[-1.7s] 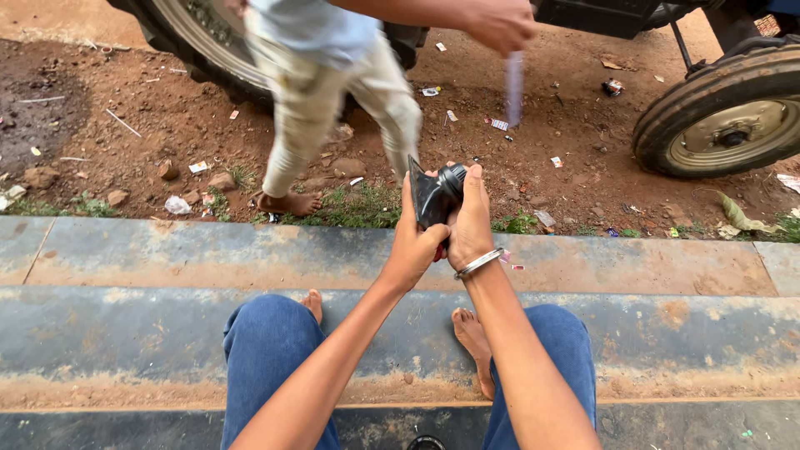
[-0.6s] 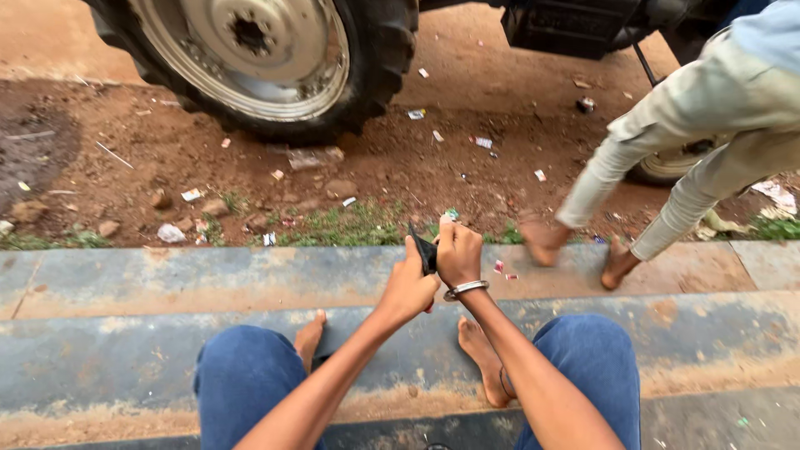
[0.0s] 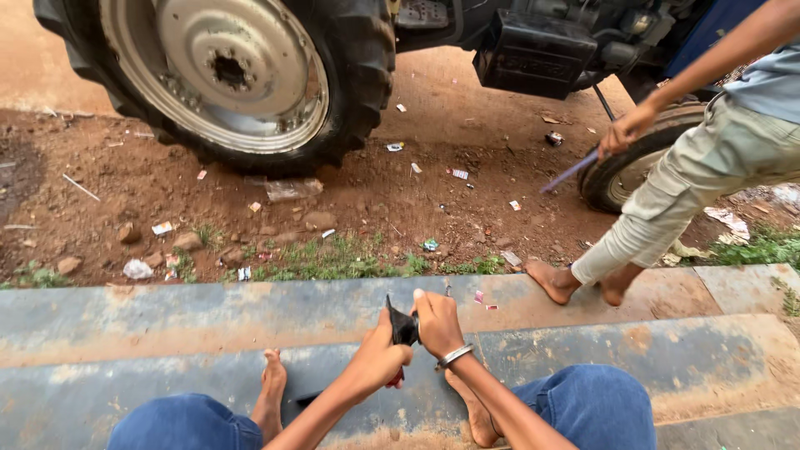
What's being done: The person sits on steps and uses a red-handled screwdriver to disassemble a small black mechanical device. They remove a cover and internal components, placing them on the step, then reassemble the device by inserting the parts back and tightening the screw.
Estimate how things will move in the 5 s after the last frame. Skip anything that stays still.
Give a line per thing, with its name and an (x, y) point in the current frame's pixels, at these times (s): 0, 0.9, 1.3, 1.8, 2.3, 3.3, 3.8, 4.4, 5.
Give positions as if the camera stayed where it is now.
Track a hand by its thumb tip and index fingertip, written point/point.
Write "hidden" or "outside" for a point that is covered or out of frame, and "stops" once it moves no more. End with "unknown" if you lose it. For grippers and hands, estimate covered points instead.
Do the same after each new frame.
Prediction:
black lamp housing with clear lens: (399, 324) (366, 261) (360, 285) hidden hidden hidden hidden hidden hidden
red-handled screwdriver: (395, 378) (342, 312) (337, 332) outside (381, 411) (433, 258) (441, 266) (446, 261) (454, 268)
round black bulb socket with brass contacts: hidden (454, 269) (423, 349) (432, 405) (407, 322) (404, 230) (406, 240) stops
left hand: (406, 353)/(395, 312) (361, 288)/(360, 242) (359, 312)/(362, 274) outside (426, 325)/(414, 293) (433, 242)/(397, 219) (412, 255)/(406, 222) (418, 259)/(418, 219) (420, 252)/(415, 208)
right hand: (419, 290)/(415, 312) (476, 226)/(441, 250) (401, 318)/(403, 328) (402, 419)/(410, 409) (407, 291)/(416, 298) (444, 240)/(429, 233) (416, 259)/(420, 240) (417, 253)/(424, 245) (436, 241)/(427, 228)

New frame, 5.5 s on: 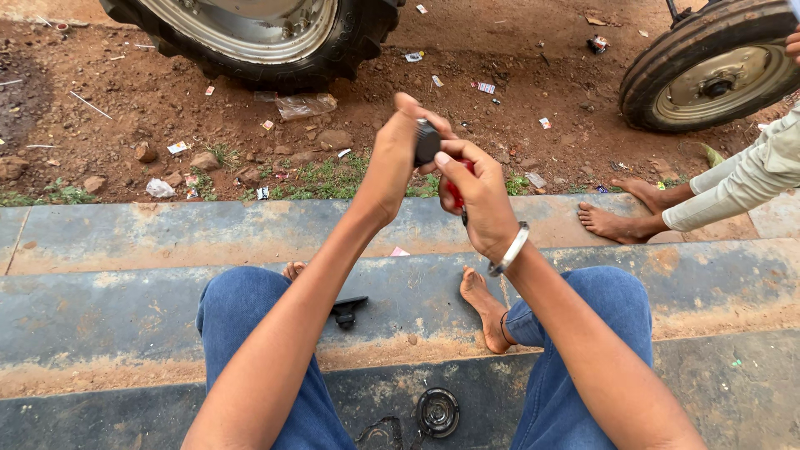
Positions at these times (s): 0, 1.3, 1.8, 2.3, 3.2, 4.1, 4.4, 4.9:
red-handled screwdriver: (458, 188) (465, 162) (462, 164) (450, 167) (448, 194) (433, 223) (432, 232) (434, 229)
round black bulb socket with brass contacts: (424, 143) (425, 156) (425, 154) (421, 153) (413, 214) (404, 240) (406, 248) (405, 249)
black ribbed socket cap: (428, 143) (421, 160) (423, 158) (418, 156) (417, 214) (407, 243) (408, 250) (407, 251)
left hand: (408, 104)/(435, 129) (416, 127)/(431, 144) (414, 131)/(429, 149) (407, 121)/(428, 150) (411, 184)/(422, 200) (407, 213)/(412, 236) (416, 211)/(414, 238) (400, 210)/(411, 236)
right hand: (445, 159)/(435, 155) (461, 143)/(478, 149) (447, 157)/(461, 154) (458, 151)/(461, 139) (444, 195)/(449, 182) (429, 227)/(428, 215) (422, 219)/(432, 200) (424, 238)/(426, 224)

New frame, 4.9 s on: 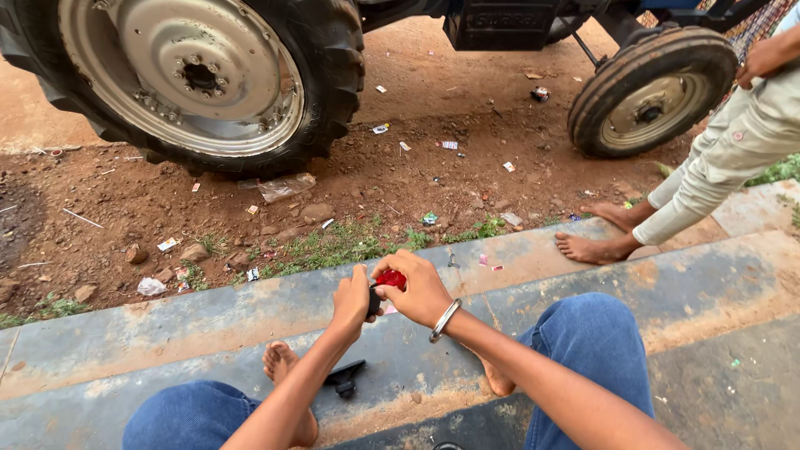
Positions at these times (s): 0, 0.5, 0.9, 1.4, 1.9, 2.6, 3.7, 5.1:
red-handled screwdriver: (390, 280) (389, 282) (394, 281) (397, 281) (398, 274) (397, 262) (424, 256) (425, 240)
round black bulb socket with brass contacts: (371, 302) (376, 306) (375, 301) (377, 301) (377, 287) (364, 267) (385, 247) (388, 238)
black ribbed socket cap: (374, 304) (378, 305) (378, 300) (379, 301) (376, 292) (366, 273) (386, 255) (386, 243)
left hand: (360, 266)/(376, 289) (364, 267)/(381, 299) (363, 261)/(381, 294) (365, 260)/(380, 298) (361, 250)/(372, 281) (364, 245)/(386, 245) (377, 249)/(376, 242) (400, 256)/(380, 239)
right hand: (383, 289)/(383, 277) (392, 271)/(391, 260) (389, 275)/(391, 260) (390, 282)/(394, 258) (387, 275)/(390, 259) (392, 267)/(388, 249) (402, 249)/(395, 233) (398, 238)/(392, 226)

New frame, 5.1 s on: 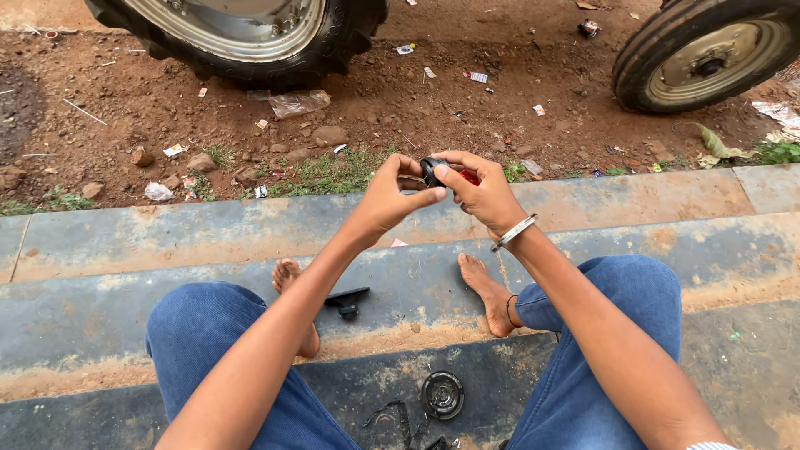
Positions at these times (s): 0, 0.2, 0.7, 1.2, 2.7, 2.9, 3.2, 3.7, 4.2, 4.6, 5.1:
red-handled screwdriver: (469, 179) (466, 176) (460, 182) (454, 188) hidden hidden (423, 316) (436, 285) (428, 280) (447, 269) (448, 262)
round black bulb socket with brass contacts: (429, 172) (430, 167) (425, 172) (424, 180) (392, 211) (390, 216) (372, 229) (406, 279) (409, 273) (416, 257) (421, 252)
black ribbed socket cap: (440, 170) (442, 165) (440, 172) (444, 176) hidden outside stops
left hand: (440, 193)/(419, 173) (439, 187)/(419, 164) (419, 170)/(425, 167) (419, 173)/(415, 185) (387, 191)/(394, 206) (386, 192)/(391, 210) (366, 209)/(373, 221) (404, 267)/(415, 274) (401, 258)/(398, 265) (403, 254)/(408, 261) (409, 247)/(411, 251)
right hand: (441, 172)/(434, 159) (437, 173)/(433, 158) (445, 164)/(439, 163) (421, 197)/(437, 170) (447, 416)/(453, 411) (447, 422)/(454, 411) (421, 328)/(426, 318) (414, 278)/(418, 265) (408, 288)/(419, 267) (419, 267)/(425, 258) (427, 258)/(427, 256)

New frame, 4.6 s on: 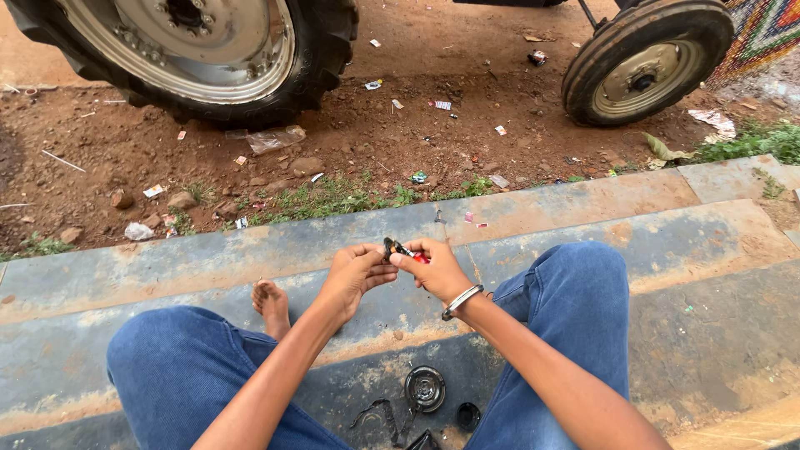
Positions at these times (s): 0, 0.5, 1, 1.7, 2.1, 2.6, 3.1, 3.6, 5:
red-handled screwdriver: (420, 259) (421, 250) (422, 240) (449, 229) (426, 234) (396, 264) (395, 271) (394, 272) (404, 217)
round black bulb socket with brass contacts: (392, 250) (397, 244) (368, 240) (383, 253) (370, 260) (371, 278) (375, 268) (379, 270) (378, 218)
left hand: (381, 247)/(386, 254) (386, 239)/(388, 244) (382, 237)/(366, 241) (394, 245)/(377, 241) (385, 241)/(380, 247) (381, 257)/(374, 276) (370, 257)/(372, 267) (371, 261)/(363, 260) (375, 193)/(364, 206)
right hand: (395, 258)/(400, 251) (402, 247)/(402, 248) (406, 237)/(408, 222) (424, 225)/(424, 207) (407, 243)/(399, 223) (392, 263)/(385, 257) (384, 278)/(378, 261) (385, 278)/(379, 262) (386, 210)/(384, 197)

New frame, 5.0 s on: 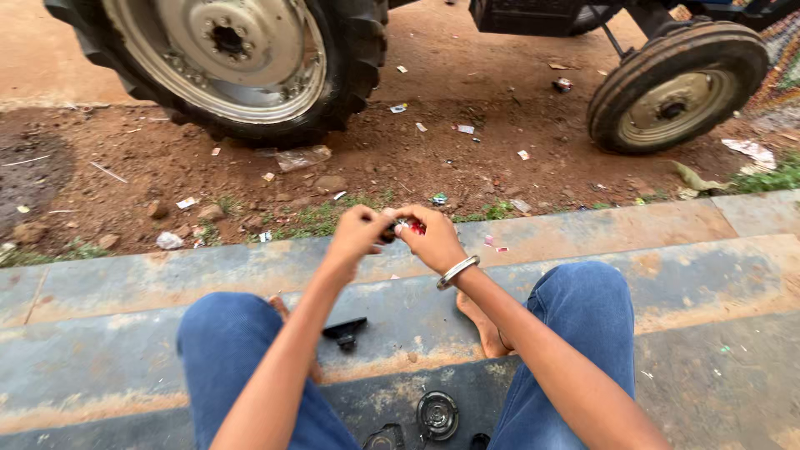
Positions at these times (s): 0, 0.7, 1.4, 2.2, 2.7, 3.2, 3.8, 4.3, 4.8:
round black bulb socket with brass contacts: (391, 230) (388, 230) (400, 238) (393, 230) (396, 224) (403, 225) (415, 231) (410, 229) (406, 230)
left hand: (389, 206)/(379, 218) (388, 224)/(382, 224) (395, 221)/(384, 231) (275, 346)/(274, 337) (290, 320)/(295, 315) (284, 336)/(292, 334) (312, 325)/(313, 326) (356, 266)/(353, 272) (329, 281)/(324, 289)
right hand: (399, 222)/(397, 209) (397, 231)/(401, 227) (396, 240)/(404, 234) (395, 232)/(399, 220) (398, 229)/(403, 217) (404, 226)/(410, 212) (417, 234)/(425, 220) (410, 236)/(416, 223) (405, 236)/(410, 225)

